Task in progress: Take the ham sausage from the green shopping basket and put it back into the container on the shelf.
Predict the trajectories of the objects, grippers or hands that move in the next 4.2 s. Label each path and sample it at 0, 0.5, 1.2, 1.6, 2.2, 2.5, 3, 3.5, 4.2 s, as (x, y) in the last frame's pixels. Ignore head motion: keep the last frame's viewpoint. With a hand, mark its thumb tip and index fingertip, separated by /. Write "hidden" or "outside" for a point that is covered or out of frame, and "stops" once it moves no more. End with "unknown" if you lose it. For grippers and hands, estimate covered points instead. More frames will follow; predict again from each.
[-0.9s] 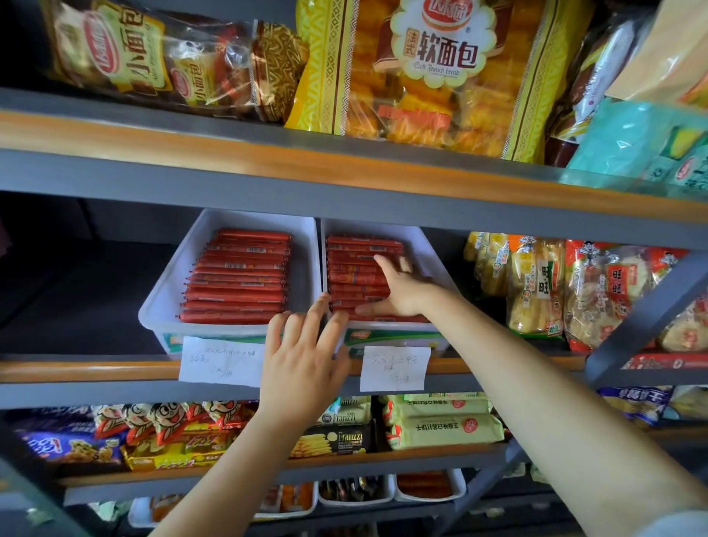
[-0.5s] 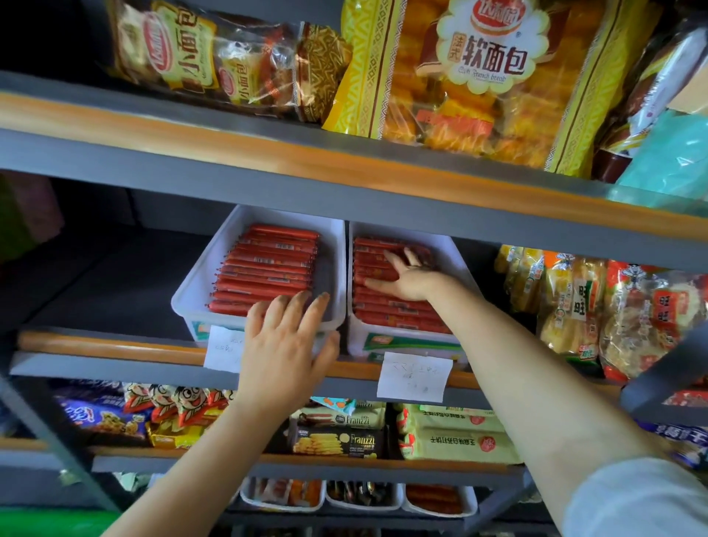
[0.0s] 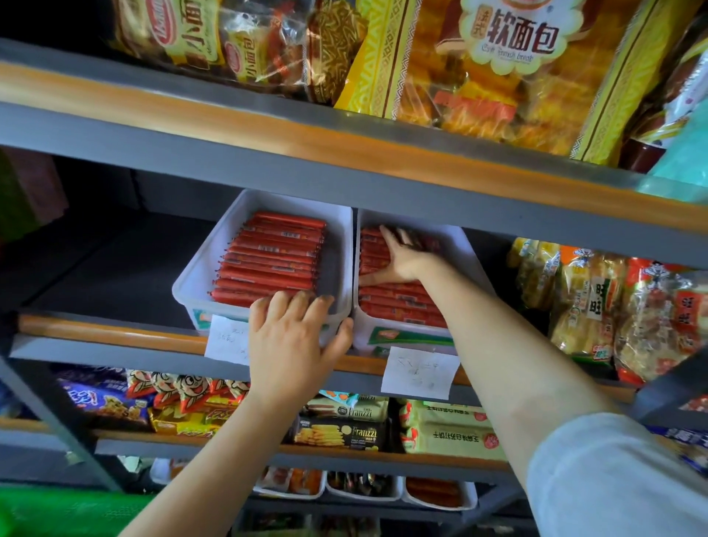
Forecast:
red ham sausage stick: (290, 219) (290, 219) (290, 219) (290, 219) (270, 214) (271, 217) (272, 217) (268, 219) (255, 239)
left hand: (341, 315)/(322, 303) (336, 315)/(318, 309) (335, 315)/(315, 313) (336, 321)/(321, 311) (238, 303)/(193, 265) (235, 304)/(190, 267) (234, 305)/(192, 267) (237, 305)/(193, 266) (237, 305)/(197, 270)
right hand: (356, 283)/(385, 223) (360, 277)/(386, 231) (383, 249)/(406, 232) (368, 240)/(389, 218) (226, 253)/(273, 209) (238, 243)/(274, 215) (234, 244)/(281, 204) (233, 244)/(279, 203) (252, 251)/(253, 236)

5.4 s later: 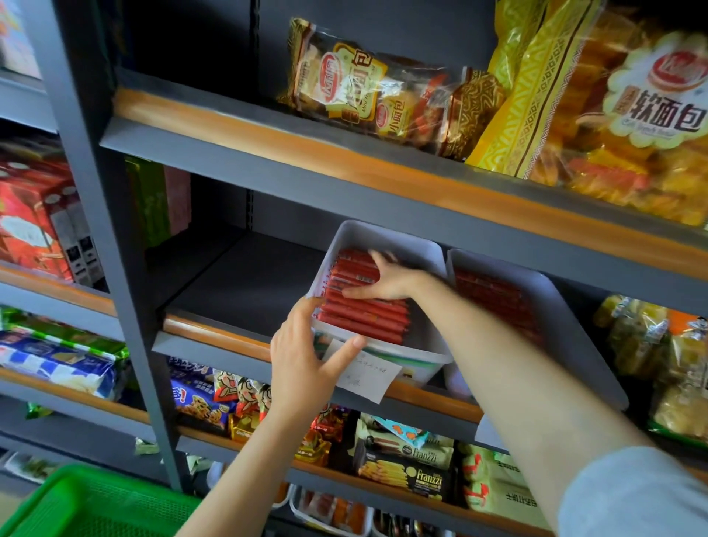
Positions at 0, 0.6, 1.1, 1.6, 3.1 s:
left hand: (362, 335)/(328, 298) (362, 336)/(328, 297) (362, 335)/(327, 298) (362, 336)/(329, 297) (467, 386)/(472, 354)
right hand: (340, 296)/(370, 248) (332, 302)/(351, 253) (346, 335)/(353, 262) (347, 324)/(365, 255) (501, 368)/(505, 306)

